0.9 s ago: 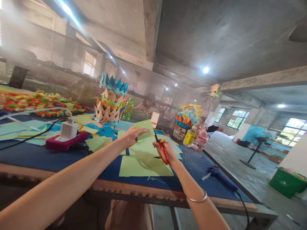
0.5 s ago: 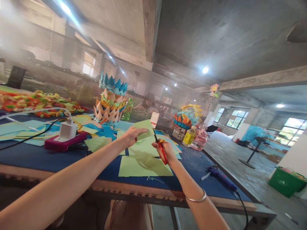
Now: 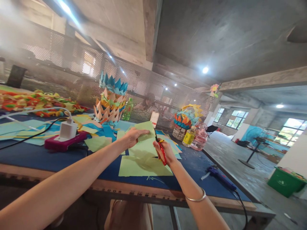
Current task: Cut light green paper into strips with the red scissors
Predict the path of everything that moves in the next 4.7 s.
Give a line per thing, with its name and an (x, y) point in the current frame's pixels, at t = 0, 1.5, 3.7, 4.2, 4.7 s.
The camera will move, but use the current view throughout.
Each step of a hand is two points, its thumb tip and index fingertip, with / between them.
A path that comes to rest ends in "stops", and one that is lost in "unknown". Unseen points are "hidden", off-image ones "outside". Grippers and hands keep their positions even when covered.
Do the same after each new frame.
left hand: (150, 132)/(149, 131) (152, 134)/(151, 134) (154, 138)/(152, 137) stops

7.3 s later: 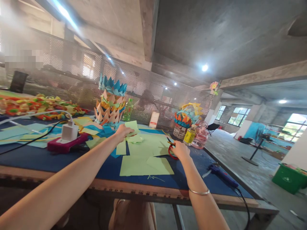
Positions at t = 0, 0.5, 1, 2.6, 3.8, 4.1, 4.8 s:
red scissors: (172, 148) (172, 154) hidden hidden (173, 156) stops
small light green paper piece: (131, 128) (133, 138) (132, 138) (132, 138) (132, 138) (132, 138) (135, 137)
long light green paper strip: (146, 166) (146, 166) (147, 166) (150, 146) (150, 143) (162, 129) (163, 127)
left hand: (137, 131)/(135, 130) (130, 135)/(130, 130) (147, 159)/(149, 154) (129, 119)/(126, 117) (145, 131)/(146, 131) (138, 130)/(136, 130) (135, 130)/(130, 132)
right hand: (171, 148)/(173, 145) (168, 145)/(169, 144) (156, 165)/(155, 158) (165, 143)/(160, 143) (162, 142)/(161, 141) (171, 137)/(170, 136) (172, 136)/(171, 135)

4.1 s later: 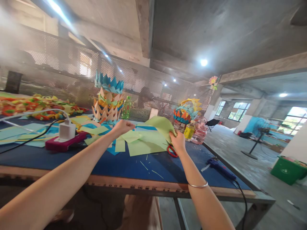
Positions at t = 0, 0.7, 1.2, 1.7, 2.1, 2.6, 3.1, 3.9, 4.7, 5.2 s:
small light green paper piece: (132, 136) (132, 133) (139, 125) (141, 126) (142, 126) (143, 127) (143, 125) (149, 129) (147, 128) (146, 127)
long light green paper strip: (161, 126) (162, 124) (156, 130) (155, 130) (156, 130) (156, 130) (158, 126) (163, 128) stops
left hand: (137, 127)/(135, 128) (133, 127)/(129, 130) (139, 124)/(136, 125) (139, 125)/(136, 125) (140, 125)/(135, 124) (140, 127)/(135, 126) (141, 125)/(140, 122) (148, 129)/(146, 129) (144, 125)/(146, 124) (143, 125)/(145, 124)
right hand: (170, 133)/(169, 132) (171, 133)/(170, 131) (165, 136)/(164, 134) (164, 135)/(164, 135) (166, 133)/(167, 134) (166, 133)/(166, 133) (168, 128)/(166, 128) (157, 135)/(157, 140) (162, 131)/(160, 137) (159, 132)/(158, 139)

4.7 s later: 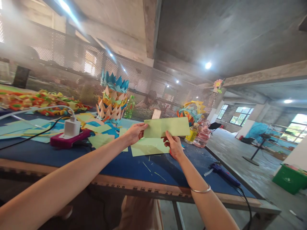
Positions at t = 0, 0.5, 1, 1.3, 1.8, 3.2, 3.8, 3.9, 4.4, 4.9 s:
small light green paper piece: (153, 128) (152, 128) (152, 128) (152, 129) (153, 129) (154, 130) (151, 131) (151, 131) (151, 131) (144, 126)
long light green paper strip: (167, 127) (166, 128) (166, 128) (167, 129) (168, 131) (169, 132) (167, 132) (167, 132) (165, 130) (157, 125)
left hand: (148, 126)/(150, 125) (147, 125)/(149, 124) (147, 125)/(149, 124) (148, 125)/(150, 125) (149, 126)/(152, 124) (151, 126)/(153, 125) (155, 130)/(154, 130) (155, 131)/(154, 130) (154, 130)/(153, 130) (149, 126)/(146, 126)
right hand: (166, 132)/(163, 138) (163, 133)/(161, 140) (163, 134)/(161, 140) (159, 137)/(158, 140) (160, 136)/(158, 142) (161, 135)/(159, 142) (160, 137)/(158, 143) (159, 137)/(158, 143) (159, 137)/(157, 142) (176, 155)/(175, 151)

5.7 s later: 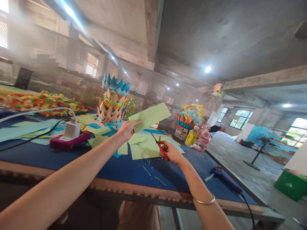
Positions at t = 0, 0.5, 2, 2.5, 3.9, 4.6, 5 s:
small light green paper piece: (138, 122) (139, 123) (146, 128) (146, 128) (148, 128) (150, 131) (150, 130)
long light green paper strip: (151, 116) (152, 118) (160, 124) (160, 124) (162, 124) (165, 127) (165, 127)
left hand: (143, 121)/(141, 120) (144, 122)/(142, 120) (151, 127)/(149, 126) (150, 127)/(148, 126) (152, 127)/(150, 127) (154, 130)/(152, 129) (154, 130)/(152, 129)
right hand: (157, 153)/(157, 144) (161, 142)/(157, 144) (158, 142)/(159, 145) (158, 142)/(160, 147) unknown

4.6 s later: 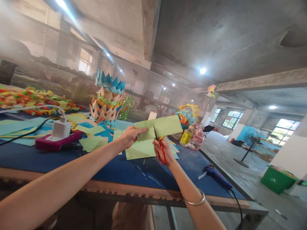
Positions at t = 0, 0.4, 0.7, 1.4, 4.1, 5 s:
long light green paper strip: (160, 127) (160, 127) (159, 128) (155, 130) (162, 130) (166, 137)
left hand: (149, 130)/(147, 129) (149, 130)/(148, 129) (150, 130)/(148, 129) (150, 130)/(149, 130) (152, 132)/(150, 132) (153, 135)/(153, 135)

